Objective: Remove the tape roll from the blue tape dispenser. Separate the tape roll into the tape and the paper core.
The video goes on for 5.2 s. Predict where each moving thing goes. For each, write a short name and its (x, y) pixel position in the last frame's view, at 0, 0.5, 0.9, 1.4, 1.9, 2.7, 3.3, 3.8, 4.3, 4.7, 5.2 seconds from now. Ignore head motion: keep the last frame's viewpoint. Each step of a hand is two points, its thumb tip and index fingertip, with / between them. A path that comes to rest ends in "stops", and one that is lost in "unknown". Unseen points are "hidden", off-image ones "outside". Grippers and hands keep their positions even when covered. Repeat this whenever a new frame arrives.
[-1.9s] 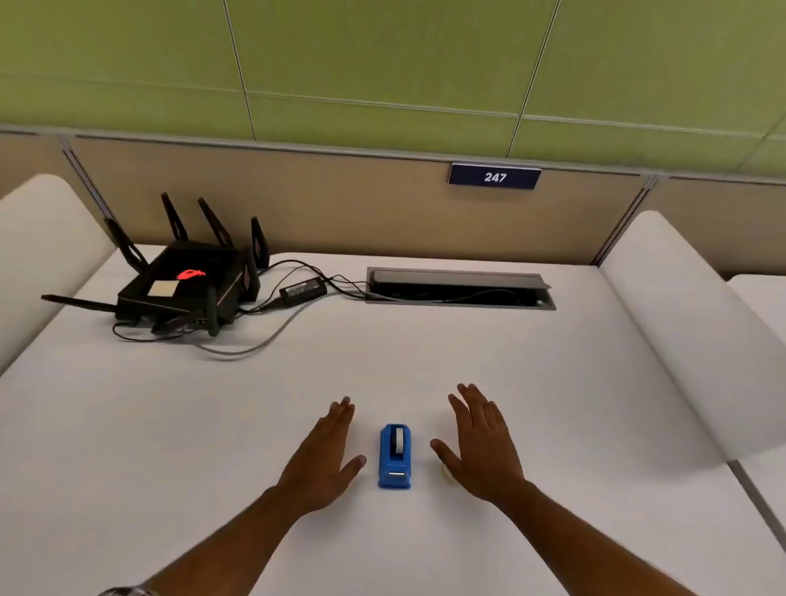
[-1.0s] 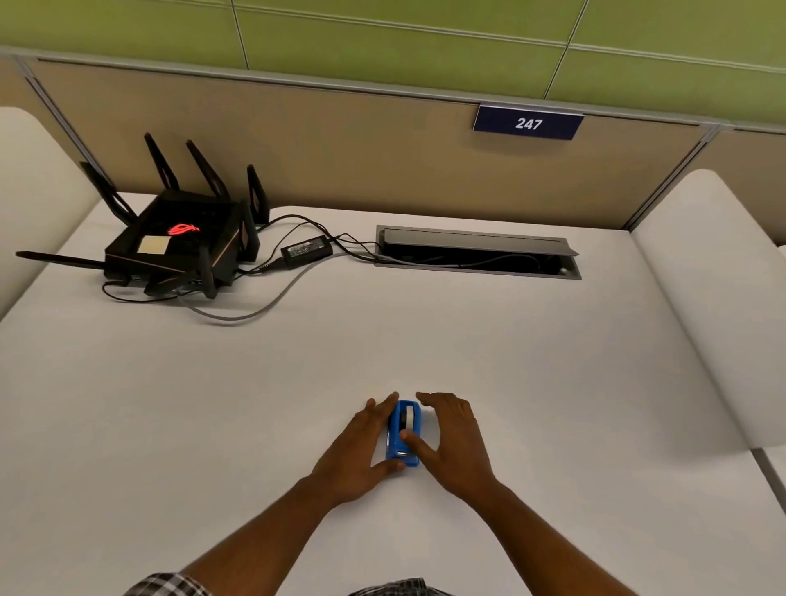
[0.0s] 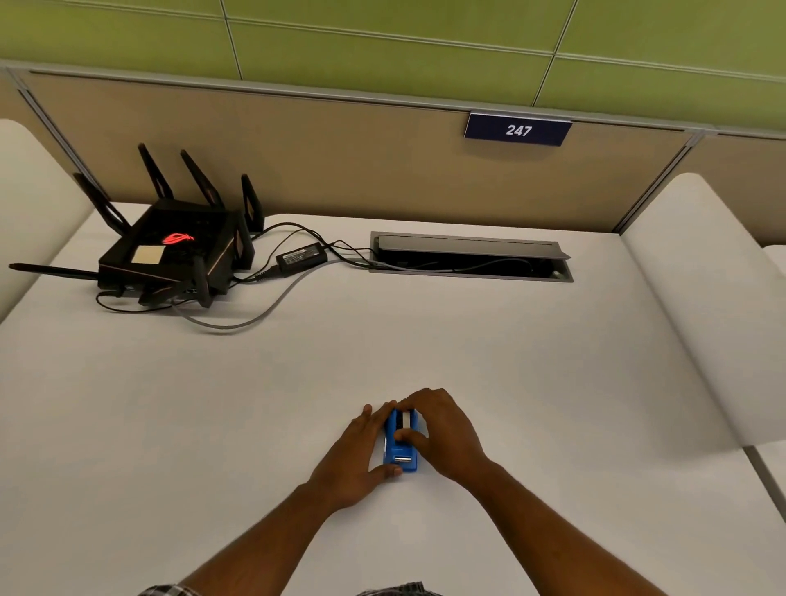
thin white tape roll (paper core): (407, 419) (407, 417) (417, 416) (436, 430) (452, 448) (469, 429) (477, 414) (489, 407) (506, 424) stops
small black spindle hub: hidden hidden (409, 415) (436, 431) (452, 449) (468, 428) (475, 414) (470, 406) (465, 398) (464, 397) (455, 398)
left hand: (405, 466)/(385, 402) (404, 466)/(384, 402) (407, 466)/(390, 398) (427, 432)/(432, 423) (444, 445)/(442, 438) (459, 429)/(457, 425) (468, 411)/(466, 412) (478, 402)/(473, 398) (461, 406)/(460, 384) (462, 400)/(463, 380) (452, 406)/(455, 394)
right hand: (396, 430)/(400, 408) (401, 432)/(403, 395) (407, 429)/(414, 394) (441, 445)/(441, 417) (456, 455)/(460, 433) (472, 435)/(472, 423) (481, 419)/(480, 409) (492, 402)/(492, 398) (512, 423)/(512, 415) (505, 423)/(503, 414) (454, 480)/(455, 427)

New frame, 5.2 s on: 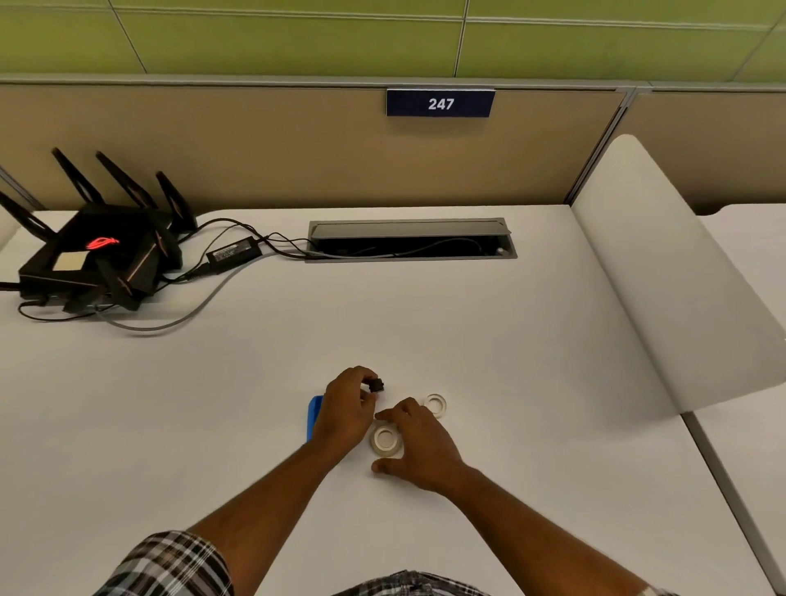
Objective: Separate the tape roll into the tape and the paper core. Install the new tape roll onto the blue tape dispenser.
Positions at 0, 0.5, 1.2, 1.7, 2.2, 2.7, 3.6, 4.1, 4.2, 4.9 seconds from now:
full cream tape roll: (386, 440) (386, 434) (334, 420) (326, 421) (326, 422) (323, 427) (326, 440) (332, 441) (332, 439) (315, 421)
small black spindle hub: (375, 385) (350, 407) (318, 423) (318, 420) (319, 422) (327, 428) (332, 441) (325, 440) (327, 438) (320, 419)
left hand: (372, 393)/(375, 380) (351, 415)/(354, 402) (319, 434)/(316, 413) (319, 428)/(319, 405) (319, 428)/(322, 412) (319, 433)/(319, 410) (324, 443)/(324, 424) (319, 438)/(319, 418) (324, 437)/(323, 416) (319, 422)/(313, 400)
right hand: (372, 467)/(379, 413) (375, 450)/(389, 416) (323, 432)/(337, 399) (315, 434)/(331, 399) (313, 437)/(329, 401) (312, 444)/(325, 406) (313, 457)/(322, 414) (322, 461)/(330, 418) (323, 458)/(330, 416) (303, 439)/(304, 405)

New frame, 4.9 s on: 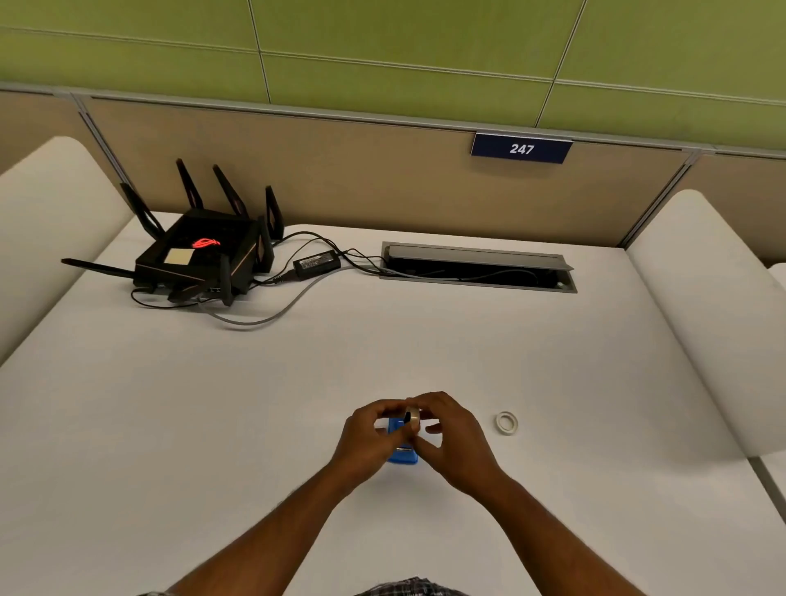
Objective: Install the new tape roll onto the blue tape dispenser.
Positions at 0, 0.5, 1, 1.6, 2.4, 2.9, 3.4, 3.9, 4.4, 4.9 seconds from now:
left hand: (418, 420)/(407, 401) (416, 459)/(393, 391) (401, 455)/(384, 398) (402, 456)/(384, 400) (401, 457)/(385, 400) (401, 455)/(387, 399) (405, 457)/(408, 396) stops
right hand: (404, 434)/(405, 403) (406, 421)/(410, 388) (405, 423)/(405, 394) (404, 424)/(403, 395) (403, 424)/(405, 396) (402, 426)/(405, 397) (419, 437)/(427, 409) (407, 435)/(415, 425) (404, 421)/(408, 411) (406, 405)/(405, 406)

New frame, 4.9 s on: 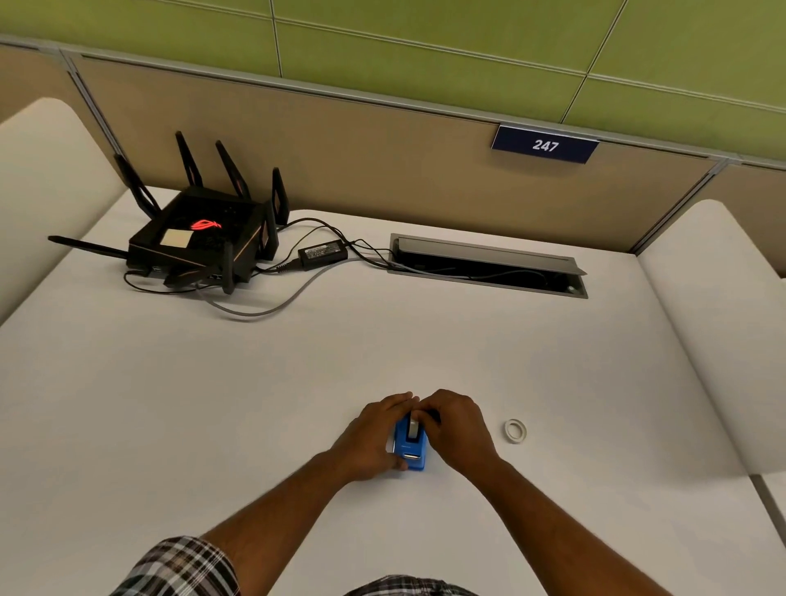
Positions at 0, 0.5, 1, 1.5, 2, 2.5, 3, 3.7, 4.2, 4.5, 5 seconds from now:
left hand: (412, 466)/(413, 397) (411, 467)/(411, 398) (411, 465)/(410, 398) (416, 444)/(413, 398) (413, 429)/(413, 399) (414, 431)/(415, 402) (410, 431)/(415, 409) (416, 467)/(407, 401) stops
right hand: (416, 411)/(414, 411) (417, 409)/(413, 407) (414, 429)/(417, 420) (422, 414)/(418, 417) (426, 414)/(424, 421) (424, 429)/(418, 444) (415, 424)/(408, 435) (417, 438)/(410, 444) (413, 451)/(406, 461) (409, 459)/(404, 468) (414, 463)/(404, 470)

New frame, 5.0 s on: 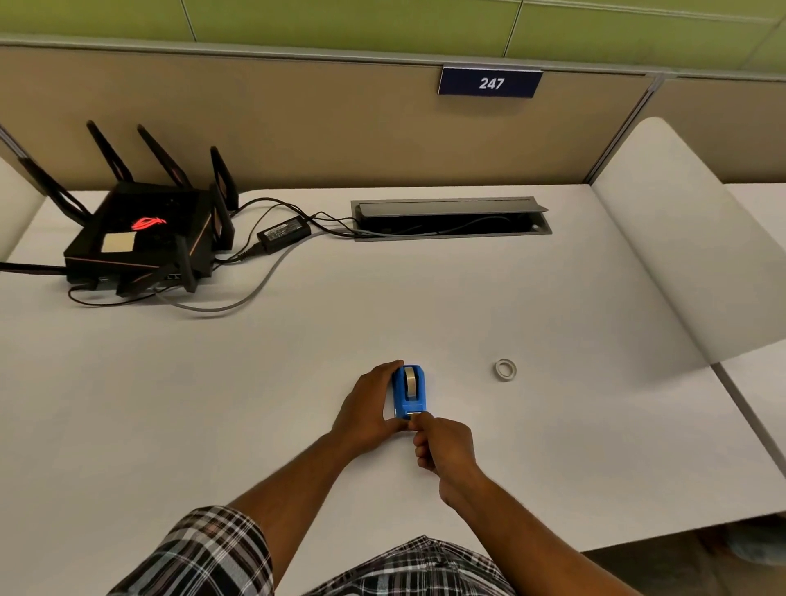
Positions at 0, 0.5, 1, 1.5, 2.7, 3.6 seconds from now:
blue tape dispenser: (410, 394) (409, 394) (411, 396) (410, 397) (410, 354) (410, 354)
full cream tape roll: (410, 382) (411, 382) (411, 382) (410, 382) (409, 340) (409, 339)
left hand: (421, 421)/(397, 363) (423, 421)/(398, 364) (404, 427)/(390, 368) (385, 407)/(392, 388) (397, 358)/(401, 346) (380, 357)/(373, 329)
right hand: (418, 419)/(410, 427) (418, 410)/(407, 427) (437, 424)/(426, 432) (437, 407)/(428, 395) (432, 362)/(420, 346) (442, 339)/(434, 318)

